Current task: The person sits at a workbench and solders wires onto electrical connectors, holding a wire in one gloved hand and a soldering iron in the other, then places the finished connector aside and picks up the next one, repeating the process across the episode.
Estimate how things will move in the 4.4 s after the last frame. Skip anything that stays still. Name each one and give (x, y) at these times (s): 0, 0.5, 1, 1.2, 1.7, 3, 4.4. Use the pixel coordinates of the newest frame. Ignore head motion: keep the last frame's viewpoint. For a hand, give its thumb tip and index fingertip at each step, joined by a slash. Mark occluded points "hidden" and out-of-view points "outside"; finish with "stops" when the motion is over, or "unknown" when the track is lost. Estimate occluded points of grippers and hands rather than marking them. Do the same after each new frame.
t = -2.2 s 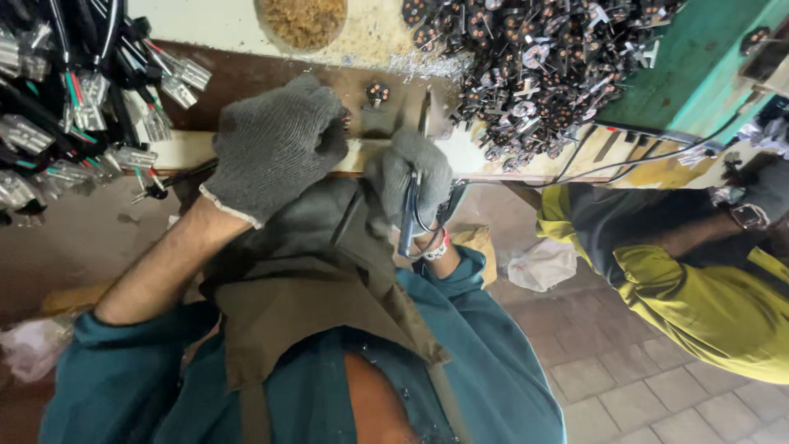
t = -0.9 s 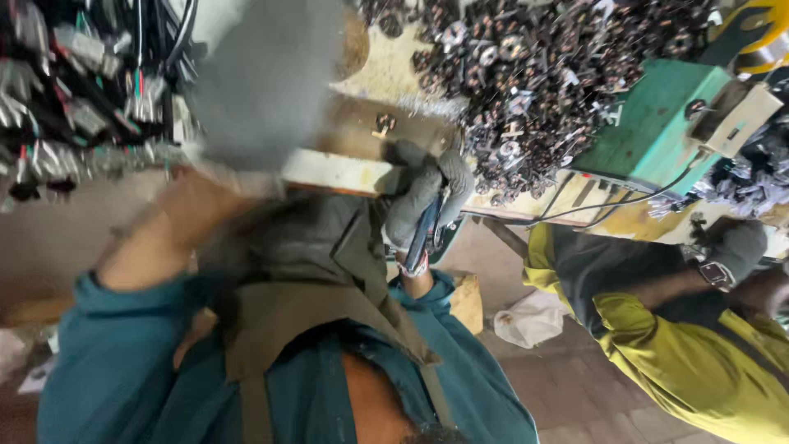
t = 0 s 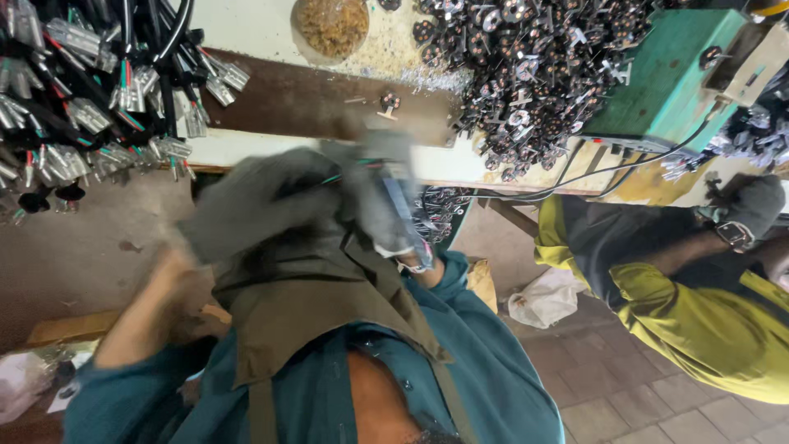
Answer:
blue-handled soldering iron: (393, 195) (409, 179) (419, 188) (414, 184) (408, 178) (414, 189) (423, 187)
black cable with red and green wires: (330, 180) (350, 156) (352, 163) (347, 160) (349, 165) (334, 155) (348, 180)
left hand: (324, 202)/(327, 177) (338, 171)/(336, 154) (338, 174)/(334, 159) (340, 172)/(334, 156) (337, 182)/(333, 162) (326, 167)/(321, 148) (334, 182)/(331, 175)
right hand: (372, 165)/(372, 144) (363, 165)/(396, 144) (352, 174)/(393, 144) (349, 173)/(392, 143) (351, 172)/(399, 137) (354, 173)/(382, 158) (369, 181)/(402, 156)

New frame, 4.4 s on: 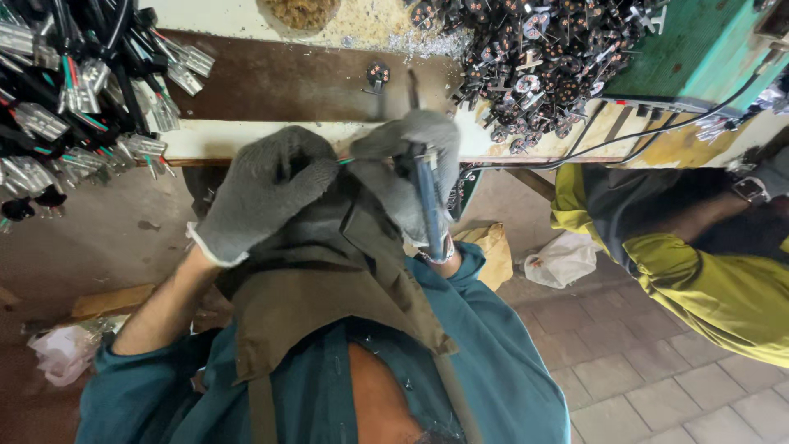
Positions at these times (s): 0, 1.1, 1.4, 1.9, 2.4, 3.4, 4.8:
blue-handled soldering iron: (422, 166) (426, 158) (421, 151) (409, 147) (427, 175) (395, 185) (390, 177)
small round black connector: (377, 75) (377, 75) (377, 75) (368, 89) (352, 94) stops
black cable with red and green wires: (341, 162) (354, 133) (250, 43) (280, 101) (340, 108) hidden hidden
left hand: (327, 165)/(325, 156) (345, 146)/(339, 141) (255, 46)/(248, 44) (273, 93)/(259, 87) (340, 115)/(330, 111) (354, 132)/(337, 124) (350, 127)/(345, 111)
right hand: (364, 162)/(397, 133) (368, 146)/(413, 116) (376, 109)/(409, 86) (380, 109)/(400, 99) (395, 161)/(402, 137) (384, 176)/(379, 157) (365, 176)/(376, 154)

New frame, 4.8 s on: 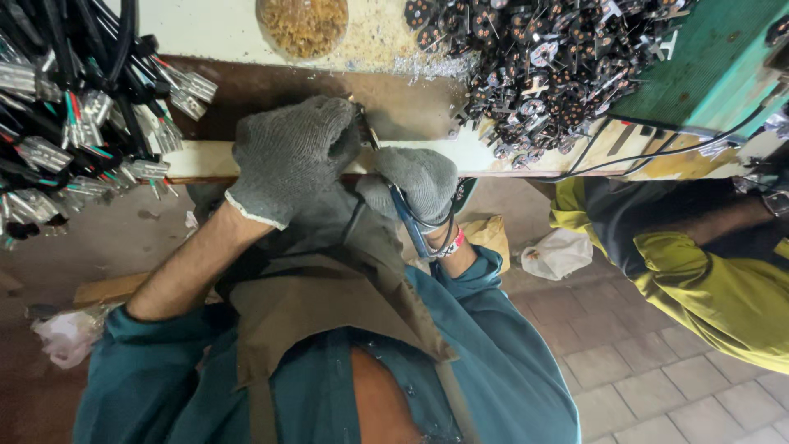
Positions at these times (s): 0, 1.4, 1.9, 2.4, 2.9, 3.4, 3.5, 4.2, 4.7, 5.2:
blue-handled soldering iron: (392, 186) (426, 182) (413, 184) (414, 171) (389, 167) (423, 161) (424, 158) (424, 153) (428, 170) (421, 171)
small round black connector: (355, 110) (355, 113) (352, 122) (344, 117) (337, 111) (344, 106) (338, 104) (349, 116) (235, 25) (221, 7)
black cable with red and green wires: hidden (354, 125) (346, 127) (337, 130) (329, 133) (334, 128) (331, 127) (336, 135) (263, 66) (236, 59)
left hand: (353, 138)/(348, 122) (347, 129)/(345, 121) (348, 141)/(344, 130) (351, 130)/(342, 123) (329, 147)/(326, 127) (341, 152)/(331, 140) (340, 148)/(330, 137) (347, 150)/(343, 136) (282, 83)/(268, 83) (270, 72)/(258, 68)
right hand: (367, 184)/(378, 163) (405, 161)/(406, 149) (400, 159)/(398, 151) (374, 156)/(388, 143) (344, 159)/(361, 125) (372, 147)/(415, 122) (385, 138)/(420, 117) (371, 142)/(407, 110) (386, 147)/(412, 132) (384, 139)/(402, 132)

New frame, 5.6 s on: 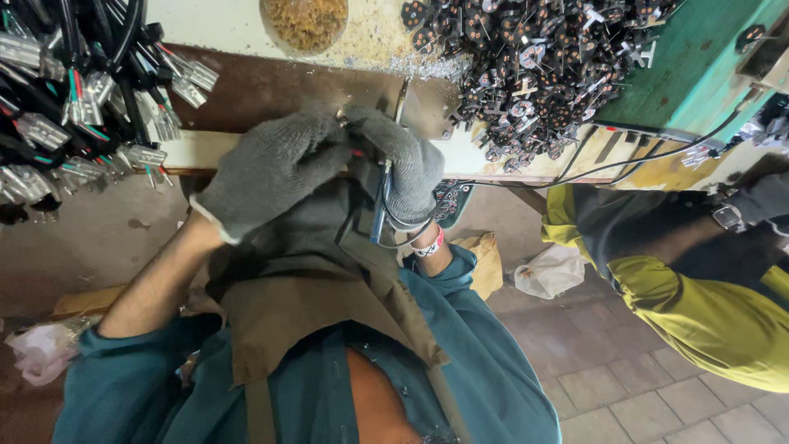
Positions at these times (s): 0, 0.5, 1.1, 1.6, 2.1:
blue-handled soldering iron: (386, 166) (385, 163) (387, 159) (413, 183) (380, 193)
black cable with red and green wires: (349, 148) (349, 128) (341, 117) (339, 116) hidden
left hand: (340, 154)/(331, 140) (340, 149)/(336, 130) (337, 130)/(328, 121) (336, 125)/(325, 121) (341, 138)/(332, 125)
right hand: (357, 150)/(368, 126) (352, 143)/(373, 121) (346, 144)/(369, 118) (380, 172)/(387, 153) (361, 186)/(370, 168)

